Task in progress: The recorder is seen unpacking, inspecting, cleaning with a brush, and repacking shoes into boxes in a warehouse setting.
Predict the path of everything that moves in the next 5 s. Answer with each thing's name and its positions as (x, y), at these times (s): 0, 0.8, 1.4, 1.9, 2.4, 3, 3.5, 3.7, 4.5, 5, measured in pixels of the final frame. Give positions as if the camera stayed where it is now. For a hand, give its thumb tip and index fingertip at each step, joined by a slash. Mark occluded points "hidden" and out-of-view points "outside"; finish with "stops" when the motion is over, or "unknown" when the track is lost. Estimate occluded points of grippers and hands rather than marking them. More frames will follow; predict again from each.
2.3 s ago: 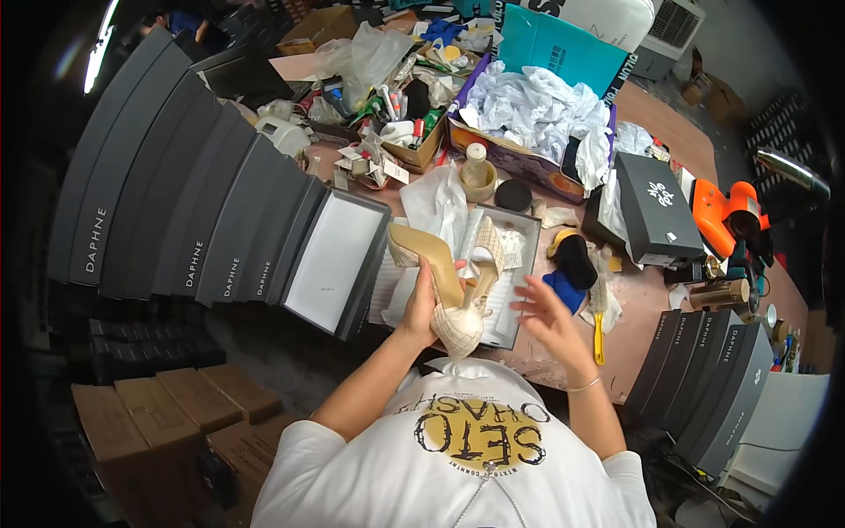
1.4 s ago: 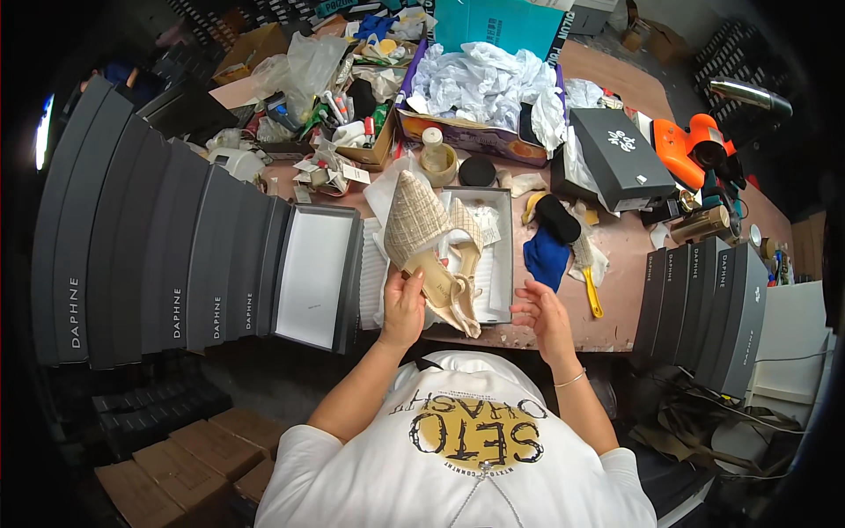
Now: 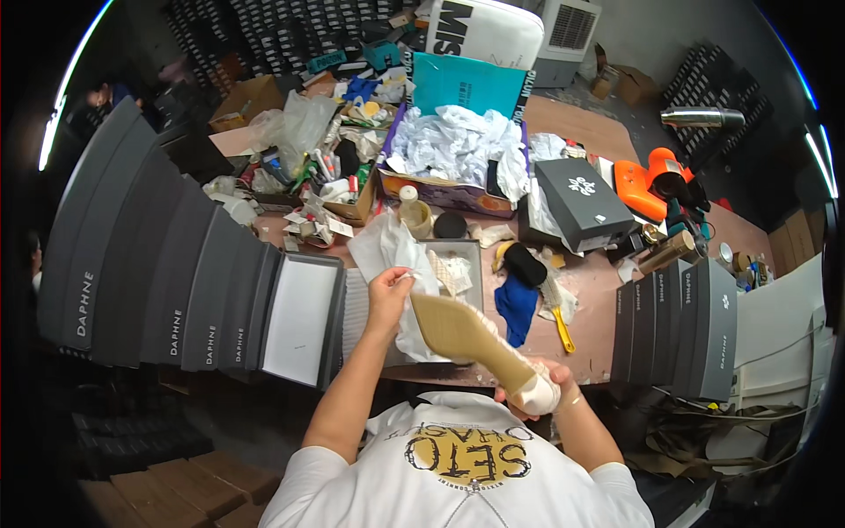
beige tweed high-heeled shoe: (478, 346) (436, 308) hidden hidden hidden hidden hidden hidden hidden hidden
beige tweed high-heeled shoe: (442, 275) (442, 275) (442, 275) (453, 282) (356, 316) (509, 351) (496, 297) (451, 288) (469, 329) hidden
white fabric shoe bag: (415, 304) (426, 286) (373, 273) (565, 331) (427, 301) (439, 306) stops
white fabric shoe bag: (380, 246) (380, 246) (380, 246) (380, 246) (380, 246) (392, 270) (372, 221) (368, 221) (438, 286) (561, 304)
left hand: (410, 280)/(411, 269) (436, 364)/(452, 348) (402, 338)/(393, 313) (456, 330)/(449, 296) (365, 328)/(363, 302) (389, 215)/(386, 219) (367, 228)/(364, 243) (366, 267)/(362, 255) (422, 342)/(455, 313) (503, 371)/(535, 367)
right hand: (561, 370)/(492, 364) (440, 310)/(426, 298) (457, 345)/(456, 319) (571, 345)/(564, 327) (424, 348)/(437, 304) (493, 413)/(493, 385) (510, 391)/(489, 362) (522, 378)/(469, 346) (505, 359)/(465, 344) (495, 364)/(496, 352)

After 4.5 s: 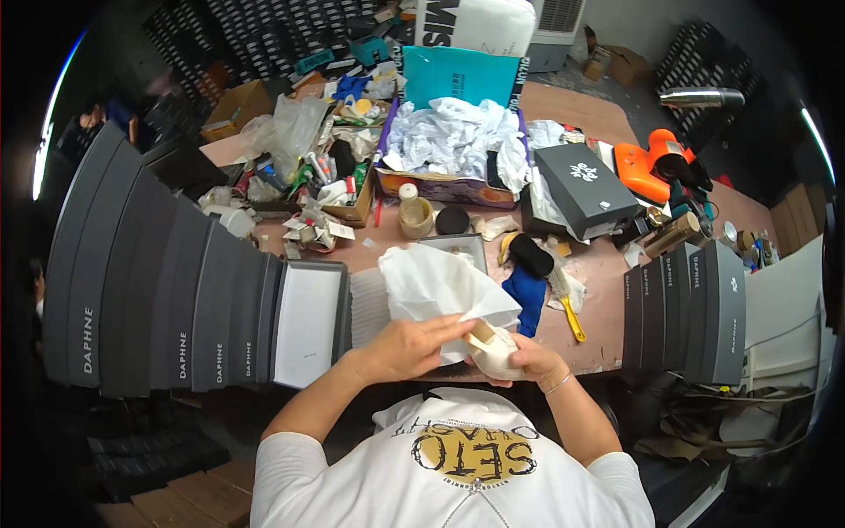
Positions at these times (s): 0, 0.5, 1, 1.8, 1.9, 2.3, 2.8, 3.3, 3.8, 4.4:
white fabric shoe bag: (445, 305) (445, 305) (445, 305) (449, 298) (447, 295) (445, 302) (468, 306) (454, 301) (443, 305) hidden
white fabric shoe bag: (442, 293) (566, 302) (596, 332) (594, 334) (594, 334) (594, 334) (594, 334) (594, 334) (594, 334) (600, 345)
white ribbed wrapping sheet: (372, 306) (372, 306) (372, 306) (372, 306) (372, 306) (382, 310) (496, 282) (492, 282) (500, 285) (485, 283)
left hand: (431, 345)/(462, 314) (514, 369)/(547, 363) (516, 409)/(548, 390) (457, 329)/(453, 332) (456, 329)/(453, 331) (456, 332)/(454, 333) (463, 330)/(470, 327) (435, 332)/(438, 306) (412, 330)/(416, 319) (453, 324)/(449, 297)
right hand: (516, 358)/(474, 344) (506, 361)/(506, 349) (568, 344)/(574, 333) (492, 312)/(496, 301) (489, 310)/(493, 295) (489, 304)/(491, 300) (572, 279)/(574, 273) (474, 321)/(478, 296) (443, 325)/(444, 307) (603, 396)/(617, 387)

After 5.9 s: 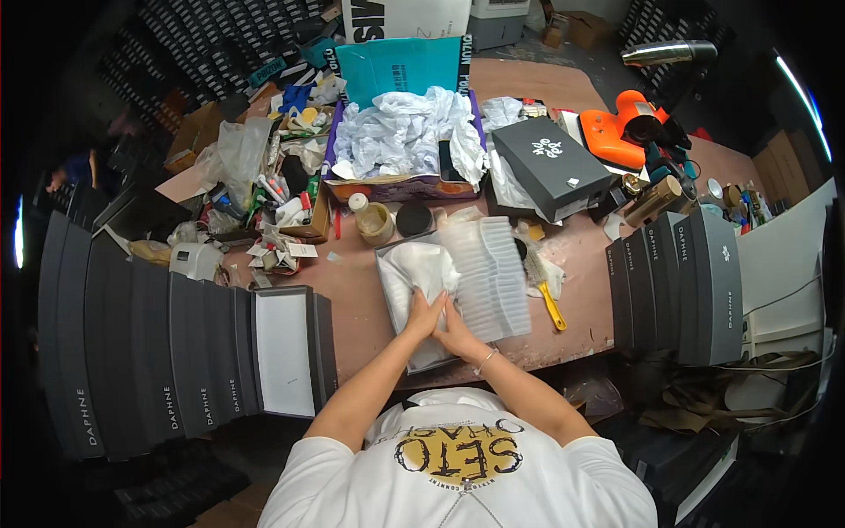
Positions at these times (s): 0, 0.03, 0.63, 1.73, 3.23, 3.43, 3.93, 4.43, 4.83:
white fabric shoe bag: (422, 280) (421, 283) (376, 317) (403, 336) hidden hidden hidden hidden hidden
white ribbed wrapping sheet: (478, 277) (478, 277) (415, 311) (438, 305) (387, 340) (373, 356) stops
gray shoebox base: (419, 306) (419, 306) (387, 336) (402, 350) stops
gray DAPHNE shoebox lid: (289, 351) (289, 351) (289, 351) (289, 350) (350, 307) (383, 324) stops
left hand: (433, 292)/(404, 278) (443, 300)/(412, 284) (406, 334)/(398, 327) (333, 378)/(310, 364) (380, 354)/(376, 340) (415, 369)/(414, 352) (420, 355)/(417, 348) (414, 355)/(417, 359) (322, 157)/(319, 155)
right hand: (430, 331)/(443, 298) (430, 331)/(441, 298) (440, 349)/(432, 343) (467, 285)/(457, 278) (409, 367)/(398, 338) (449, 382)/(441, 368) (393, 333)/(376, 302) (394, 344)/(378, 310) (388, 347)/(374, 313)

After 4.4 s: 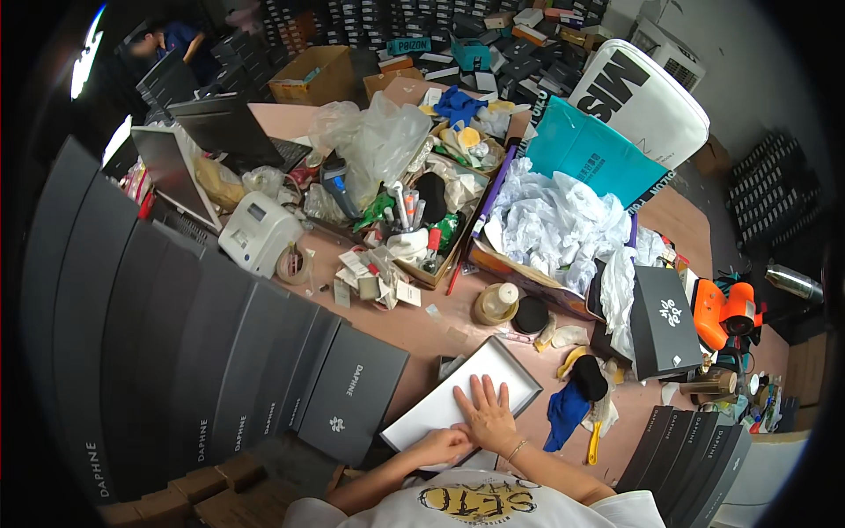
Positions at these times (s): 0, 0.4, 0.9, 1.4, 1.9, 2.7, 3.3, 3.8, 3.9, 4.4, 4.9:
strip of pale green stickers: (446, 178) (464, 182) (456, 164) (478, 401) (464, 434) (475, 481) (463, 481) (465, 478) (457, 481) (409, 480) (403, 487)
pale green square sticker: hidden hidden hidden hidden hidden hidden hidden hidden (482, 477) (471, 436) (443, 420)
left hand: (473, 447)/(471, 448) (478, 202)/(475, 197) (455, 189)/(459, 179) (442, 448)/(448, 447) (455, 446)/(459, 439) (477, 474)/(468, 473) (460, 482)/(435, 485) (463, 479)/(460, 459) (461, 473)/(459, 470) (419, 470)/(415, 465) (412, 477)/(408, 472)
right hand: (457, 426)/(458, 389) (452, 430)/(454, 393) (451, 432)/(453, 396) (477, 401)/(471, 383) (495, 456)/(512, 436) (502, 472)/(505, 468) (496, 469)/(500, 463) (492, 467)/(498, 461) (493, 467)/(499, 460) (478, 426)/(483, 422) (441, 411)/(455, 394)

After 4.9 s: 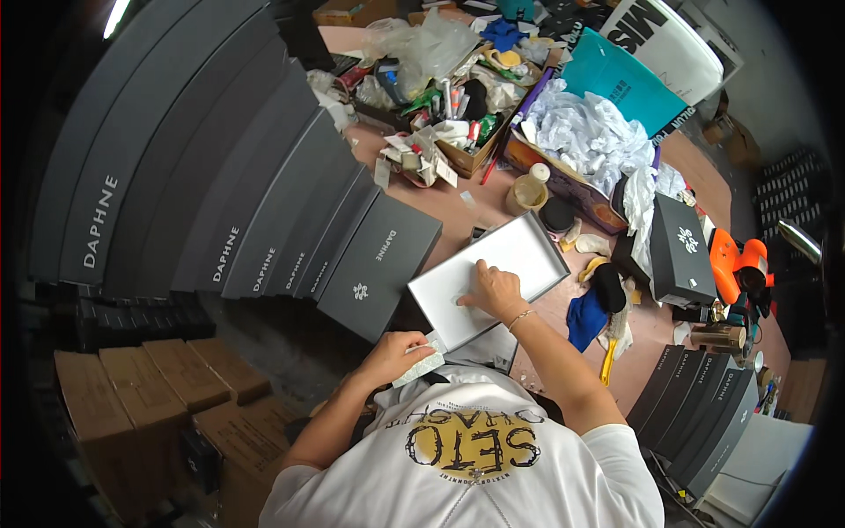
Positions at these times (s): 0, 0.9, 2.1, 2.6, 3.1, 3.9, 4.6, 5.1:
gray shoebox base: (487, 346) (487, 346) (487, 346) (487, 346) (487, 346) (488, 297) (478, 307) (481, 312)
gray DAPHNE shoebox lid: (487, 281) (487, 281) (487, 281) (487, 281) (491, 279) (486, 287) (474, 292) (470, 291)
strip of pale green stickers: (420, 364) (434, 283) (466, 237) (492, 130) hidden hidden hidden hidden
small red stamp: (474, 131) (479, 127) (564, 222) (565, 171) (494, 111) hidden hidden hidden
left hand: (431, 350)/(427, 347) (428, 284)/(429, 262) (460, 231)/(460, 212) (473, 128)/(473, 106) (501, 333)/(493, 316) (453, 302)/(448, 298) (451, 307)/(447, 300) (450, 320)/(435, 294)
right hand: (467, 293)/(483, 278) (484, 130)/(485, 129) (563, 234)/(574, 218) (567, 185)/(576, 169) (542, 166)/(543, 156) (516, 290)/(522, 289) (501, 329)/(497, 316) (487, 332)/(493, 322)

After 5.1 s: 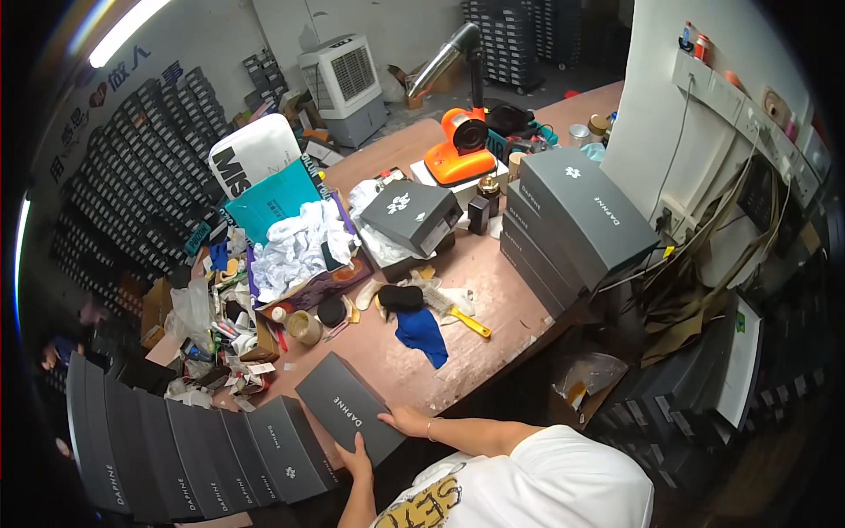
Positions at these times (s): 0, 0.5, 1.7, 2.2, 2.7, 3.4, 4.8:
gray shoebox base: (353, 412) (460, 257) (579, 187) stops
gray DAPHNE shoebox lid: (350, 408) (455, 247) (594, 161) stops
gray DAPHNE lid with flower logo: (288, 449) (288, 449) (288, 449) (291, 447) (304, 442) (314, 422) (259, 412)
gray shoebox base: (304, 444) (304, 444) (304, 444) (305, 444) (315, 439) (353, 367) (353, 367)
shoe in a white bag: hidden hidden hidden hidden hidden (372, 364) (315, 397)
left hand: (359, 435)/(338, 433) (406, 400)/(403, 349) (432, 445)/(425, 423) (303, 488)/(282, 481) (314, 464)/(309, 465) (296, 432)/(295, 429) (308, 413)/(328, 396)
right hand: (377, 416)/(385, 405) (552, 276)/(532, 236) (433, 417)/(425, 401) (317, 465)/(325, 451) (336, 452)/(344, 438) (365, 448)/(353, 417) (363, 435)/(369, 428)

